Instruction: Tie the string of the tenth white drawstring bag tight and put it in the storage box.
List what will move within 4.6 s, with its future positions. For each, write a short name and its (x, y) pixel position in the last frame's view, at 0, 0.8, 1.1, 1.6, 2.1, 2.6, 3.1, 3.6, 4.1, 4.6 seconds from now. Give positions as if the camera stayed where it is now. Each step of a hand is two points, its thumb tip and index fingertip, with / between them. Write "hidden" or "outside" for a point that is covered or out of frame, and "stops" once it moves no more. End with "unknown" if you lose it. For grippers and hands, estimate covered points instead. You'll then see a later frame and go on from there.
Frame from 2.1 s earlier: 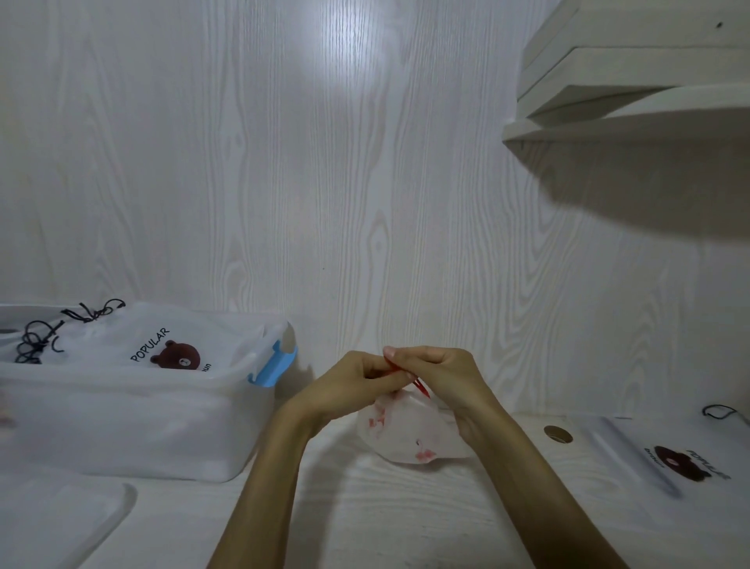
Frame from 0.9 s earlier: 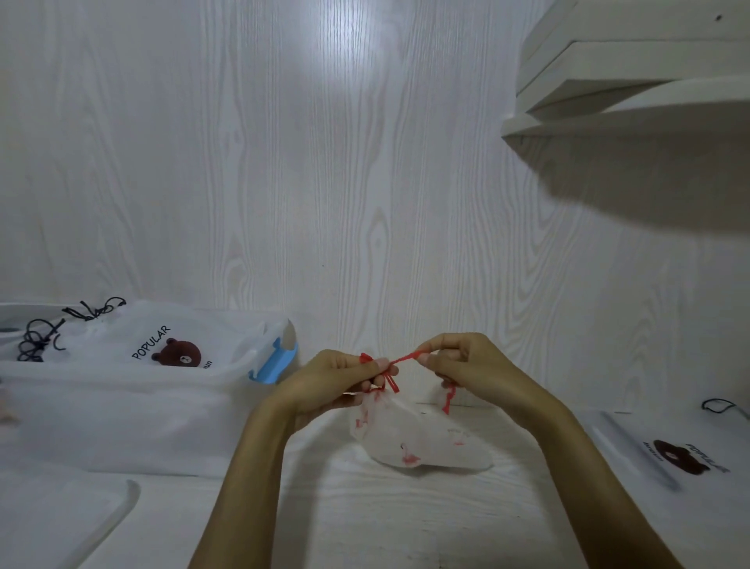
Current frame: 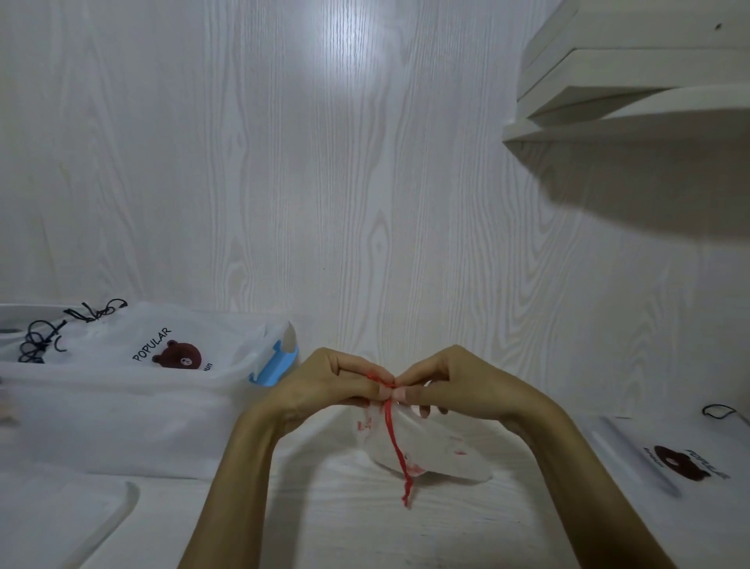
white bag with red drawstring and pink print: (422, 443) (421, 449) (421, 449) (409, 440) (399, 453) (389, 459) (347, 412) (155, 318) (123, 324) (161, 351)
left hand: (388, 395)/(401, 382) (385, 354)/(390, 339) (382, 357)/(388, 342) (356, 343)/(357, 335) (354, 358)/(348, 356) (356, 379)/(345, 370) (281, 340)/(282, 325) (46, 250)/(36, 244) (69, 245)/(97, 221) (102, 356)/(117, 346)
right hand: (393, 392)/(380, 392) (402, 343)/(391, 366) (391, 354)/(378, 365) (416, 347)/(408, 355) (415, 367)/(415, 374) (417, 389)/(435, 421) (397, 419)/(389, 423) (239, 305)/(266, 299) (177, 352)/(173, 346) (207, 362)/(229, 361)

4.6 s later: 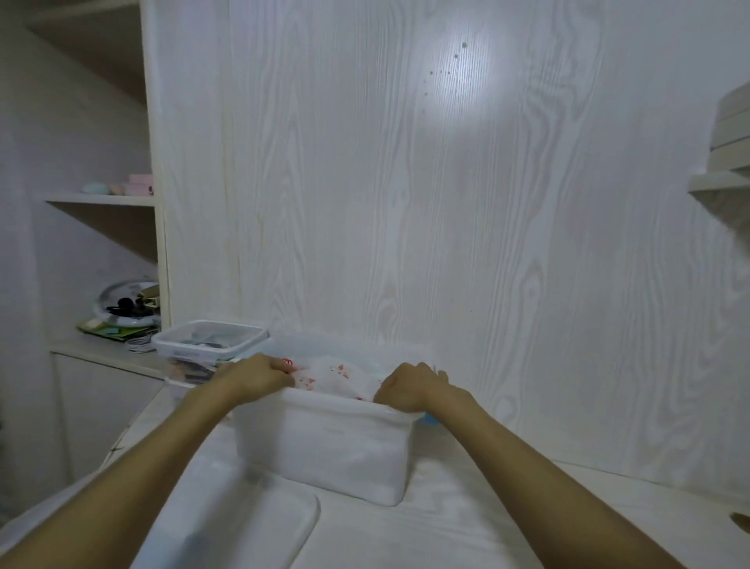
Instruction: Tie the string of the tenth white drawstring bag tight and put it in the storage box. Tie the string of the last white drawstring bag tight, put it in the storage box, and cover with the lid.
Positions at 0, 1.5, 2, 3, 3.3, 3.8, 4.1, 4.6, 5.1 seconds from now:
white bear-print bag with black drawstring: hidden outside outside outside outside outside outside (636, 566) outside
left hand: (292, 378)/(296, 368) outside (594, 537)/(594, 498) outside/(583, 568) outside/(549, 565) (444, 532)/(443, 531) (445, 538)/(456, 530) outside/(566, 568) outside
right hand: (373, 393)/(384, 392) outside outside outside outside outside outside outside outside

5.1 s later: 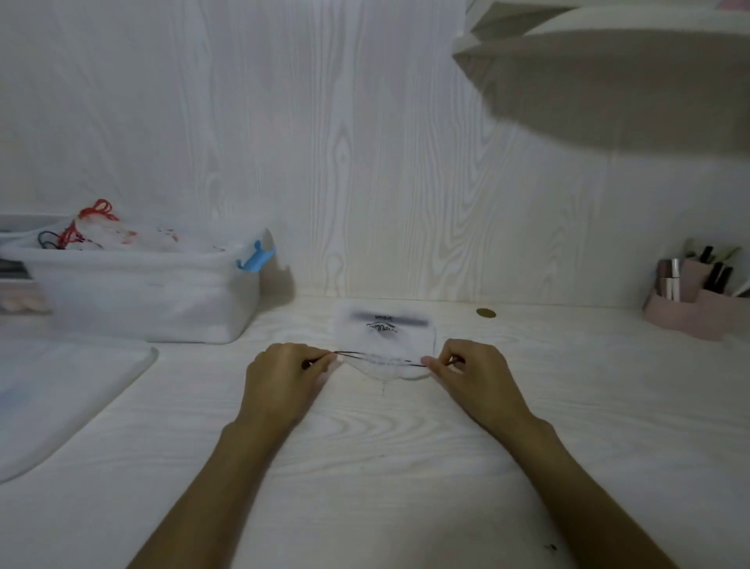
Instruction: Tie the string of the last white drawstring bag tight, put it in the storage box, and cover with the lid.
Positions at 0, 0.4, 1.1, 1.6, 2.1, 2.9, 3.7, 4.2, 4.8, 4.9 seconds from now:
white bear-print bag with black drawstring: (383, 339) (380, 337) (382, 337) (371, 294) (367, 291) (387, 305) (367, 301) (362, 278) (364, 294) (368, 294)
left hand: (335, 353)/(334, 359) (304, 354)/(311, 351) (348, 341)/(347, 355) (312, 254)/(320, 255) (330, 230)/(334, 232) (401, 277)/(411, 293) (364, 259)/(371, 274) (355, 244)/(363, 249) (350, 271)/(355, 260) (349, 266)/(354, 254)
right hand: (423, 359)/(441, 375) (425, 359)/(441, 374) (405, 364)/(421, 384) (397, 262)/(406, 281) (399, 265)/(410, 278) (386, 225)/(395, 252) (371, 271)/(373, 280) (364, 233)/(375, 258) (357, 268)/(360, 275) (357, 270)/(361, 277)

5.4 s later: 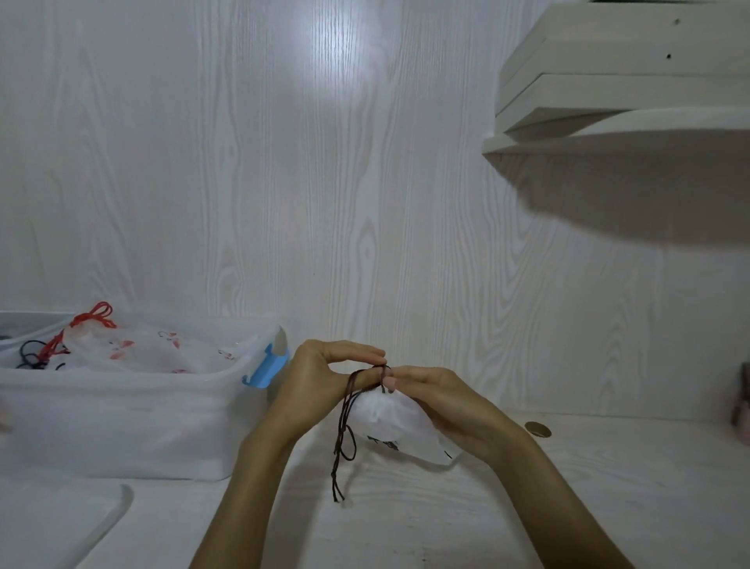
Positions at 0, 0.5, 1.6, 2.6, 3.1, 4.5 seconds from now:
white bear-print bag with black drawstring: (401, 427) (402, 437) (391, 436) (377, 486) (389, 439) (405, 441)
left hand: (387, 371)/(389, 360) (382, 384)/(383, 374) (331, 343)/(323, 359) (335, 428)/(332, 421) (359, 357)/(373, 355) (409, 395)/(421, 391)
right hand: (383, 381)/(369, 379) (414, 357)/(425, 378) (387, 391)/(395, 408) (355, 465)/(364, 471) (395, 398)/(394, 409) (393, 366)/(383, 368)

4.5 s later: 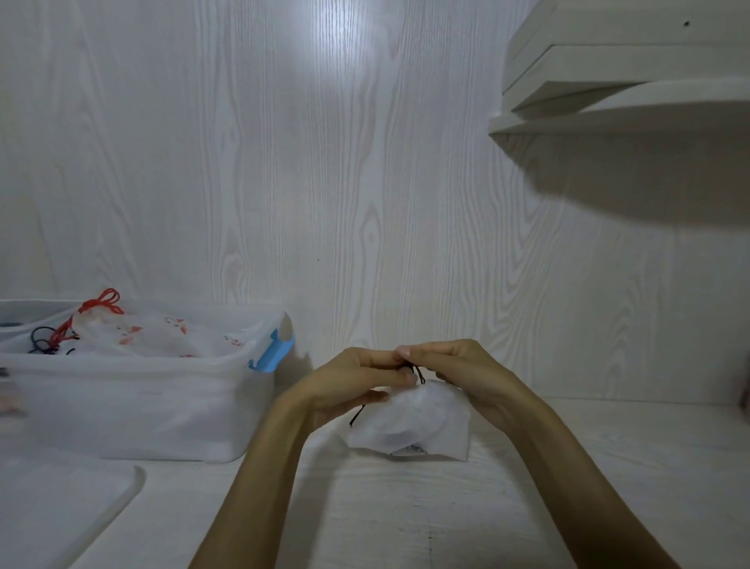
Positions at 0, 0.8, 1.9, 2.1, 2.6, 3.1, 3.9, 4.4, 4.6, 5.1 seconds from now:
white bear-print bag with black drawstring: (410, 422) (407, 426) (404, 421) (403, 430) (409, 412) (406, 421) (396, 406) (390, 423) (369, 450) (371, 465)
left hand: (414, 378)/(427, 374) (410, 370)/(416, 378) (396, 380)/(403, 371) (392, 389)/(400, 379) (384, 352)/(388, 339) (389, 355)/(392, 345) (346, 351)/(346, 358) (329, 385)/(327, 396) (325, 355)/(313, 394) (336, 476)/(291, 507)
right hand: (398, 349)/(388, 352) (406, 374)/(398, 370) (406, 365)/(385, 347) (397, 385)/(381, 384) (400, 359)/(395, 363) (415, 336)/(391, 360) (422, 350)/(416, 359) (418, 377)/(410, 392) (430, 387)/(421, 385) (423, 443)/(428, 427)

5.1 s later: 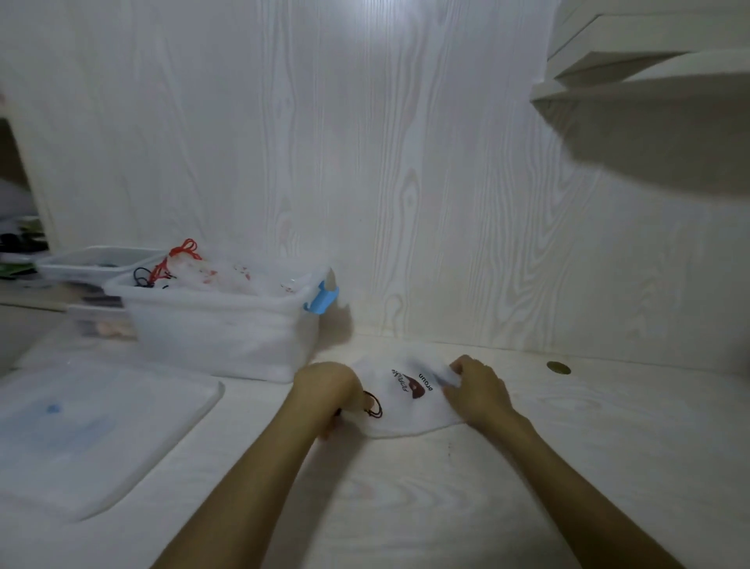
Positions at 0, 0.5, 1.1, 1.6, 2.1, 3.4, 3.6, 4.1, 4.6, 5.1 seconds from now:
white bear-print bag with black drawstring: (402, 394) (329, 302) (218, 269) (216, 287) (168, 268) hidden hidden hidden hidden hidden
translucent box lid with blue handle: (82, 428) (82, 428) (82, 428) (82, 428) (82, 428) (210, 260) (234, 274) (222, 282) stops
left hand: (373, 400)/(337, 420) (251, 260)/(231, 250) (186, 251)/(190, 232) (185, 295)/(188, 283) (0, 347)/outside (112, 264)/(96, 261) (135, 263)/(128, 258) (127, 279)/(124, 278) (133, 273)/(112, 293) (130, 275)/(118, 268)
right hand: (446, 383)/(452, 372) (396, 318)/(405, 314) (258, 295)/(262, 270) (262, 312)/(265, 298) (182, 317)/(168, 316) (297, 246)/(302, 257) (317, 274)/(332, 291) (302, 277)/(322, 289) (293, 278)/(319, 312) (301, 283)/(313, 293)

